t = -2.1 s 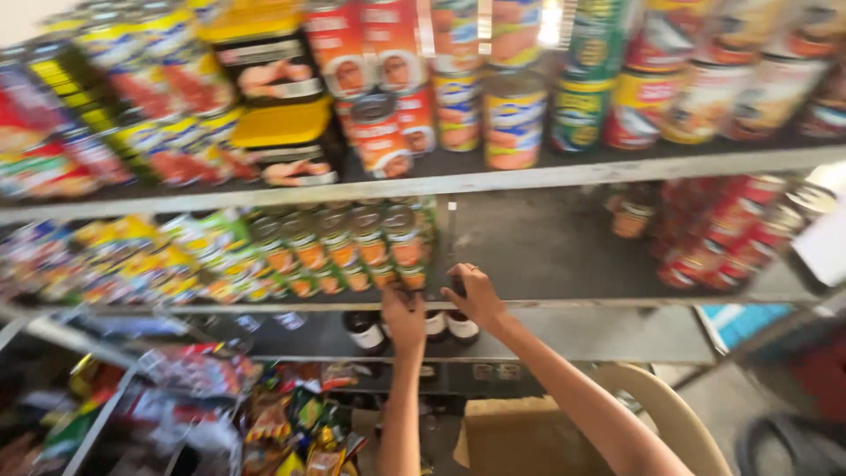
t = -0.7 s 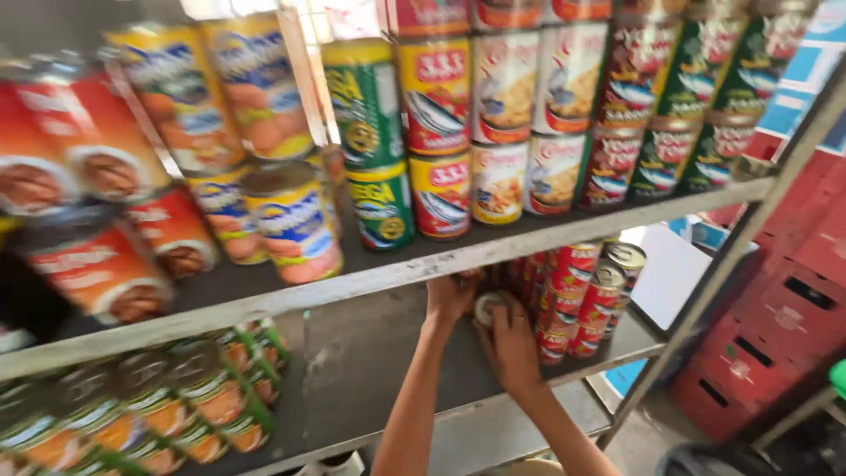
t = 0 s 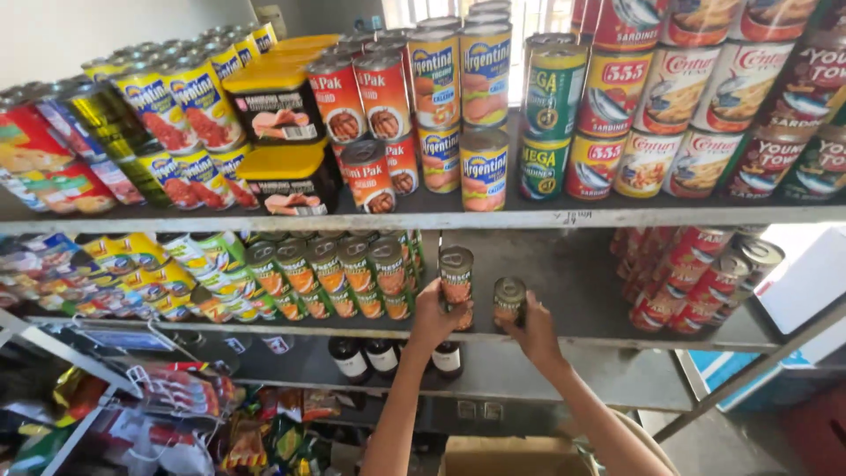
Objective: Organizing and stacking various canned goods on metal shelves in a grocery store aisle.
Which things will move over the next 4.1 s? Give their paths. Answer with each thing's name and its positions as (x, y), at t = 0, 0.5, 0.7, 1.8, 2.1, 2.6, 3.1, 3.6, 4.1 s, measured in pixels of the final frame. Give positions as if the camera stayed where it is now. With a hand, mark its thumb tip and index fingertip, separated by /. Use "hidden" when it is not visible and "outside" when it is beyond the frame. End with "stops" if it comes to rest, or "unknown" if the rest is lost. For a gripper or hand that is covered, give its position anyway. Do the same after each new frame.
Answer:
stack of two green Fresca tuna cans: (457, 287) (453, 292) (454, 289) (451, 282) (424, 278) stops
green Fresca tuna can: (509, 301) (486, 242) (481, 243) (492, 250) (470, 304) (475, 271) (444, 237) stops
left hand: (472, 305)/(457, 286) (469, 274)/(441, 250) (469, 274)/(441, 249) (470, 295)/(445, 277) (444, 290)/(418, 272) (440, 283)/(411, 276) (426, 268)/(396, 250) (420, 275)/(411, 253) (426, 272)/(411, 249)
right hand: (498, 319)/(514, 294) (474, 252)/(492, 234) (476, 250)/(489, 233) (482, 262)/(497, 242) (461, 323)/(479, 295) (466, 288)/(480, 270) (441, 245)/(452, 228) (447, 233)/(453, 223) (446, 246)/(465, 216)

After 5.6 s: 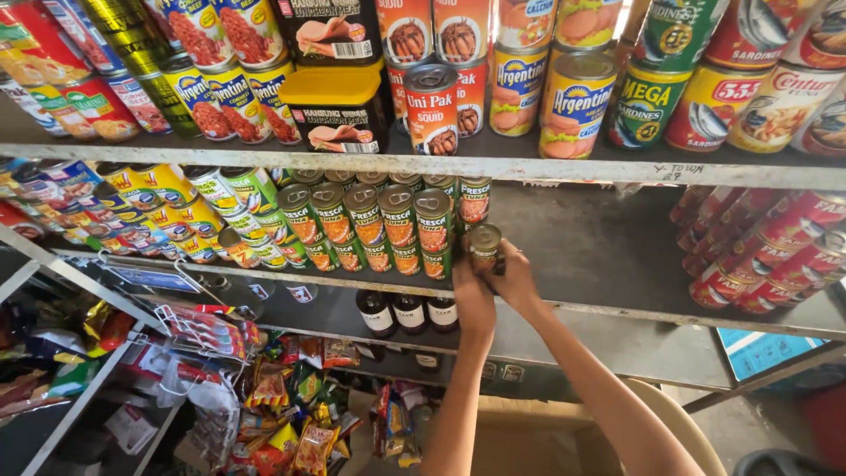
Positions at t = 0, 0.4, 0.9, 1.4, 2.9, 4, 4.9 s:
green Fresca tuna can: (485, 249) (465, 256) (465, 256) (468, 258) (461, 257) stops
red Family's sardines can: hidden hidden hidden hidden (814, 268) (510, 267) (517, 264)
red Family's sardines can: hidden hidden hidden hidden outside (536, 230) (518, 230)
left hand: (477, 272)/(465, 248) (440, 271)/(418, 259) (443, 271)/(423, 265) (438, 274)/(425, 268) (814, 293)/(784, 256) (527, 282)/(508, 258) (514, 278)/(499, 263)
right hand: (477, 268)/(486, 244) (497, 241)/(497, 217) (483, 247)/(482, 225) (474, 275)/(487, 232) outside (520, 250)/(543, 229) (516, 279)/(530, 253)

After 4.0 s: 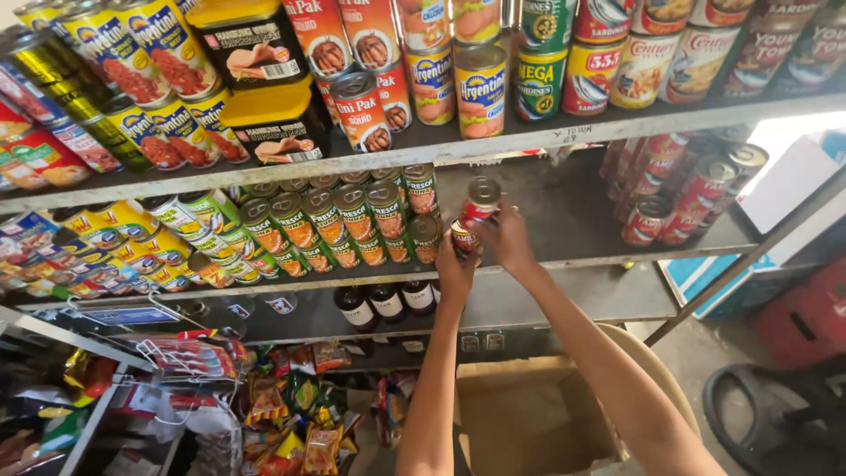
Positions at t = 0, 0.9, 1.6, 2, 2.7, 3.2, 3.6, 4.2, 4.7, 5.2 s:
red Family's sardines can: (464, 239) (471, 236) (455, 220) (473, 217) (473, 217) (457, 213) (449, 223) (452, 202) (448, 197) (458, 200)
red Family's sardines can: (480, 202) (468, 206) (451, 186) (451, 186) (451, 186) (451, 186) (451, 186) (450, 171) (446, 167) (453, 172)
red Family's sardines can: (645, 222) (645, 222) (645, 222) (645, 222) (623, 228) (455, 148) (448, 163) (453, 148) (448, 149) hidden
left hand: (481, 251)/(461, 232) (470, 249)/(455, 239) (459, 248)/(458, 234) (547, 253)/(541, 229) (609, 245)/(618, 215) (466, 236)/(452, 217) (460, 245)/(438, 223) (461, 238)/(446, 215) (464, 235)/(450, 214) (484, 246)/(477, 229)
right hand: (467, 223)/(484, 201) (472, 250)/(480, 224) (492, 243)/(490, 221) (665, 232)/(684, 215) (620, 242)/(638, 214) (450, 144)/(463, 113) (432, 179)/(438, 151) (452, 211)/(457, 188) (448, 205)/(454, 183) (595, 234)/(595, 227)

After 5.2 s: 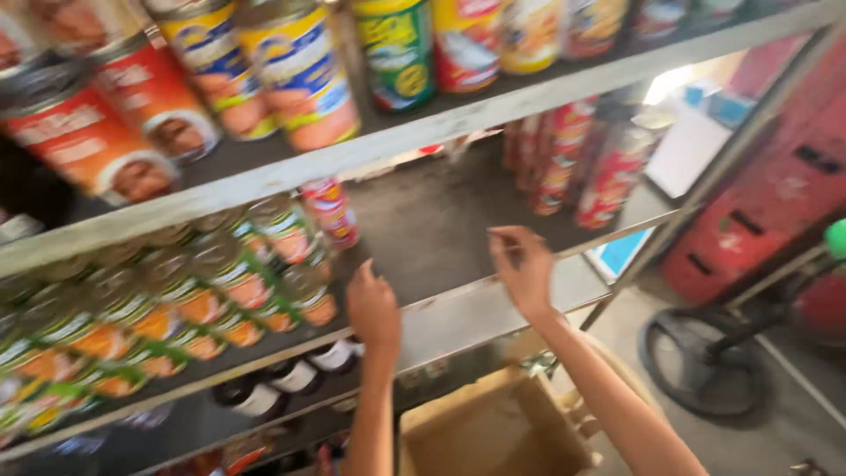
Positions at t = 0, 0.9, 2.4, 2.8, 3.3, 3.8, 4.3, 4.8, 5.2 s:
stack of three red sardine cans: (562, 159) (540, 168) (321, 221) (330, 228) stops
stack of three red sardine cans: (531, 152) (531, 152) (531, 152) (531, 152) (531, 152) (523, 152) (502, 168) (373, 231) (330, 243)
left hand: (380, 283)/(366, 264) (548, 220)/(526, 197) (353, 286)/(317, 271) (343, 272)/(350, 266) (472, 241)/(470, 235) (551, 169)/(524, 153) (513, 210)/(499, 189) (381, 314)/(358, 310) (309, 331)/(294, 332)
right hand: (497, 241)/(495, 234) (562, 229)/(569, 205) (343, 274)/(343, 242) (347, 271)/(347, 245) (537, 199)/(547, 167) (550, 190)/(566, 155) (518, 213)/(528, 174) (391, 297)/(391, 260) (343, 313)/(348, 275)

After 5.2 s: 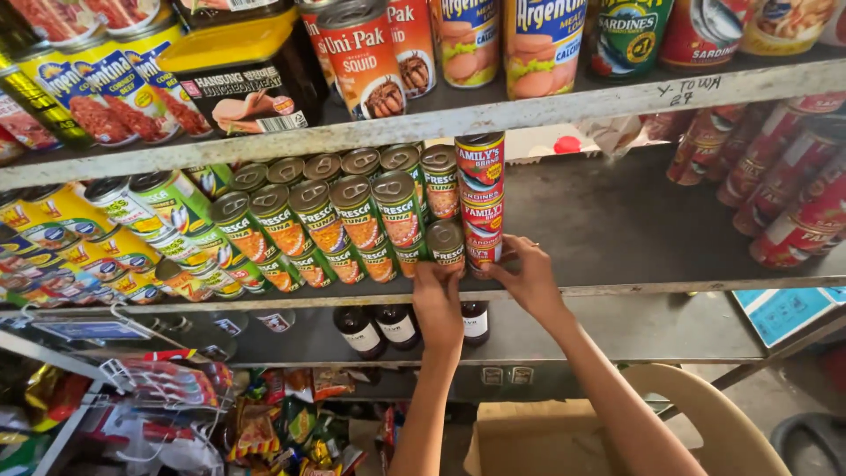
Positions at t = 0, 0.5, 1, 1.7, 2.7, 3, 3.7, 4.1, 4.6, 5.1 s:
stack of three red sardine cans: (481, 205) (479, 203) (467, 221) stops
stack of three red sardine cans: (701, 145) (701, 145) (701, 145) (693, 168) (565, 193) (528, 186) (504, 182) (506, 181) (498, 186) (498, 186)
left hand: (454, 273)/(442, 270) (458, 272)/(443, 269) (581, 255)/(573, 258) (719, 165)/(700, 144) (577, 243)/(557, 215) (530, 235)/(513, 216) (514, 229)/(498, 215) (517, 227)/(501, 214) (526, 233)/(510, 223) (736, 249)/(726, 233)
right hand: (484, 267)/(496, 235) (490, 263)/(500, 233) (631, 220)/(639, 204) (707, 186)/(746, 151) (563, 248)/(577, 225) (526, 223)/(542, 211) (503, 212)/(517, 188) (504, 211)/(520, 190) (526, 220)/(534, 190) (765, 273)/(766, 252)

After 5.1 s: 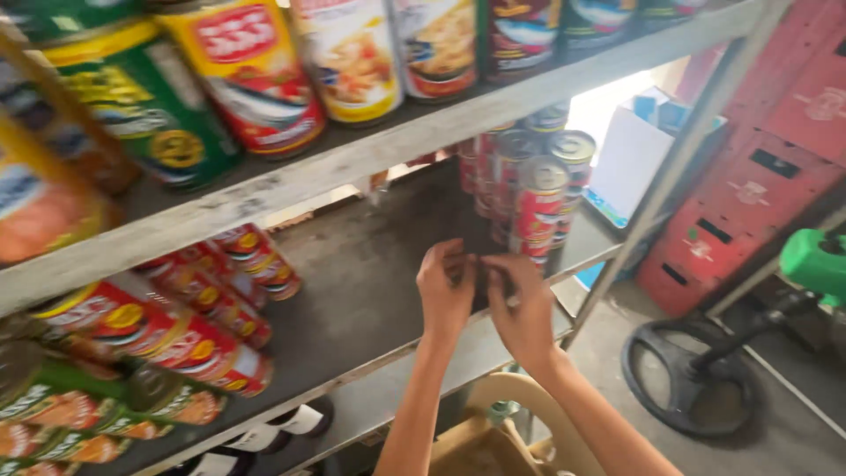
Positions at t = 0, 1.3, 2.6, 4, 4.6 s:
stack of two red sardine cans: (537, 212) (280, 261) (278, 276) stops
red Family's sardines can: (512, 161) (512, 161) (512, 161) (204, 265) (152, 280)
red Family's sardines can: (504, 216) (504, 216) (504, 216) (274, 360) (252, 359)
left hand: (470, 256)/(461, 243) (271, 334)/(266, 319) (401, 312)/(391, 295) (280, 396)/(239, 358) (254, 395)/(196, 362)
right hand: (492, 277)/(485, 257) (267, 320)/(270, 286) (489, 268)/(498, 251) (177, 284)/(207, 262) (177, 331)/(205, 277)

